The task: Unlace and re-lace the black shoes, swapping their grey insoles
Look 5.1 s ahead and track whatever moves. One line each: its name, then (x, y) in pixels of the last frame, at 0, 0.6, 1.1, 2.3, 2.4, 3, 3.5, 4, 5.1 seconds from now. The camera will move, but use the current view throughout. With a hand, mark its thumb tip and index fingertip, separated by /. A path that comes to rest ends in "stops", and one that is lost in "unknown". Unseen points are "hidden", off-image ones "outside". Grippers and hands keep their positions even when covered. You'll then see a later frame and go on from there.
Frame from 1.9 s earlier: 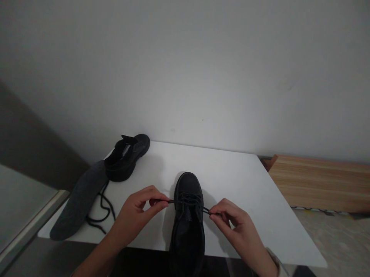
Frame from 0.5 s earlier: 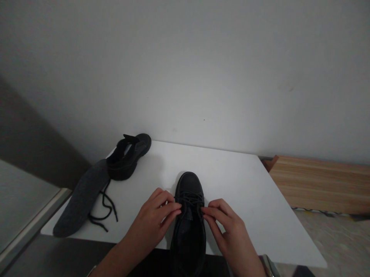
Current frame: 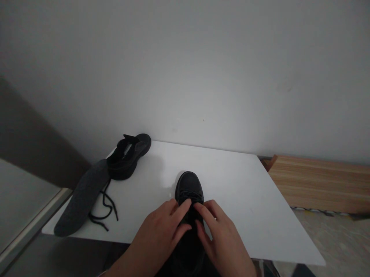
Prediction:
black shoelace: (191, 200) (192, 202) (194, 204) (191, 210) (193, 212) (200, 213) (201, 213) (206, 214) (198, 216)
left hand: (180, 221)/(189, 204) (173, 218)/(187, 208) (181, 210)/(186, 214) (174, 218)/(172, 224) (175, 216)/(173, 222) (208, 220)/(209, 232) (207, 220)/(209, 234) (202, 226)/(209, 233) (193, 212)/(192, 217)
right hand: (201, 222)/(191, 206) (203, 217)/(193, 213) (207, 211)/(205, 213) (235, 226)/(230, 235) (236, 221)/(231, 228) (203, 214)/(200, 219) (211, 222)/(204, 224) (220, 226)/(208, 215) (209, 223)/(207, 228)

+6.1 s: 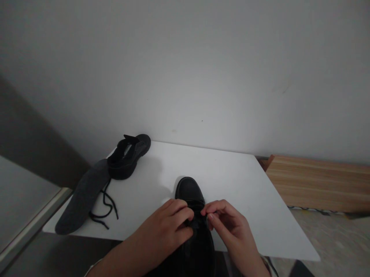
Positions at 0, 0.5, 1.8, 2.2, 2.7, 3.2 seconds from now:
left hand: (193, 231)/(192, 233) (186, 211)/(194, 222) (196, 222)/(196, 224) (194, 220)/(202, 230) (197, 220)/(203, 223) (186, 216)/(190, 222)
right hand: (208, 212)/(205, 215) (216, 215)/(215, 219) (214, 234)/(204, 239) (207, 218)/(197, 218) (200, 209)/(195, 213) (207, 215)/(203, 218)

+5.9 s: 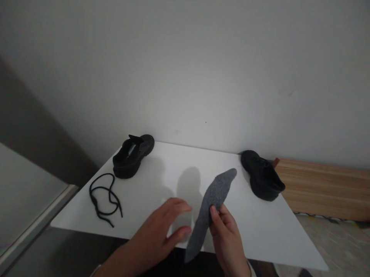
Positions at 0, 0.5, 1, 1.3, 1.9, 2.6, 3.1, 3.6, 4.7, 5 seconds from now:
black leather shoe: (132, 156) (136, 153) (171, 179) (193, 201) (200, 208) (190, 210) (187, 211) (185, 206) stops
grey insole: (209, 209) (227, 223) (231, 220) (244, 214) (250, 197) (195, 216) (186, 210) hidden hidden hidden
left hand: (181, 217)/(187, 206) (126, 165)/(125, 161) (180, 193)/(177, 193) (216, 234)/(215, 234) (191, 210)/(197, 190) (179, 205)/(186, 178) stops
right hand: (211, 206)/(203, 202) (233, 224)/(231, 219) (230, 237)/(236, 221) (245, 233)/(246, 223) (266, 234)/(255, 223) (216, 229)/(215, 245) (203, 214)/(204, 227) (188, 216)/(185, 213) (191, 203)/(187, 205) (193, 203)/(186, 204)

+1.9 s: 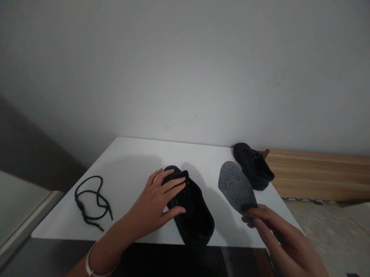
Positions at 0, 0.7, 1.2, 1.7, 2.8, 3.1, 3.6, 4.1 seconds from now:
black leather shoe: (190, 205) (182, 206) (180, 208) (177, 203) (176, 204) (176, 205) (181, 202) (182, 201)
grey insole: (238, 190) (188, 212) (182, 206) hidden hidden hidden (184, 214) (184, 211)
left hand: (183, 206)/(188, 186) (171, 203)/(178, 174) (171, 202)/(176, 174) (172, 203)/(177, 174) (171, 205)/(177, 175) (171, 205)/(177, 175) (171, 202)/(177, 174) (174, 200)/(176, 172)
right hand: (255, 224)/(245, 214) (207, 224)/(207, 239) (194, 210)/(196, 223) (181, 213)/(178, 210) (183, 200)/(180, 202) (185, 199)/(179, 201) (207, 236)/(197, 244) (193, 239)/(191, 241)

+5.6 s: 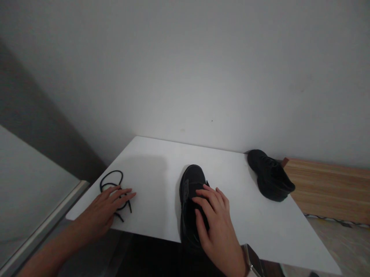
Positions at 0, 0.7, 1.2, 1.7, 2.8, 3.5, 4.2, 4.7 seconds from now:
black shoelace: (115, 192) (160, 225) (177, 211) (189, 174) (195, 177) stops
left hand: (109, 211)/(133, 196) (160, 221)/(165, 225) unknown
right hand: (201, 211)/(191, 202) (177, 245)/(174, 231) (301, 170)/(288, 171) (325, 163)/(323, 170) (260, 170)/(255, 170) (212, 185)/(212, 187) stops

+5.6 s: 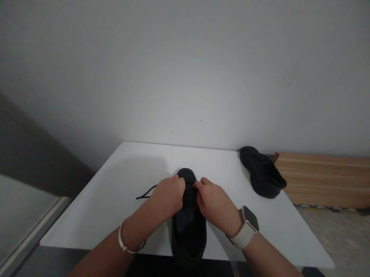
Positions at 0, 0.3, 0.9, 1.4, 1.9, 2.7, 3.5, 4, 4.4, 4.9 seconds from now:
black shoelace: (188, 183) (189, 184) (180, 181) (179, 177) (187, 169) (199, 187) (194, 222) hidden hidden (191, 210)
left hand: (177, 191)/(182, 192) (178, 187)/(183, 191) (189, 178)/(192, 183) (175, 179)/(173, 183) (188, 159)/(185, 153) (195, 180)/(192, 171) (194, 209)/(189, 185) (182, 196)/(181, 198) (240, 223)/(247, 241) (92, 138)/(103, 152)
right hand: (201, 193)/(194, 193) (199, 187)/(195, 190) (185, 184)/(186, 176) (190, 189)/(188, 187) (199, 185)/(195, 188) (232, 174)/(236, 181) unknown

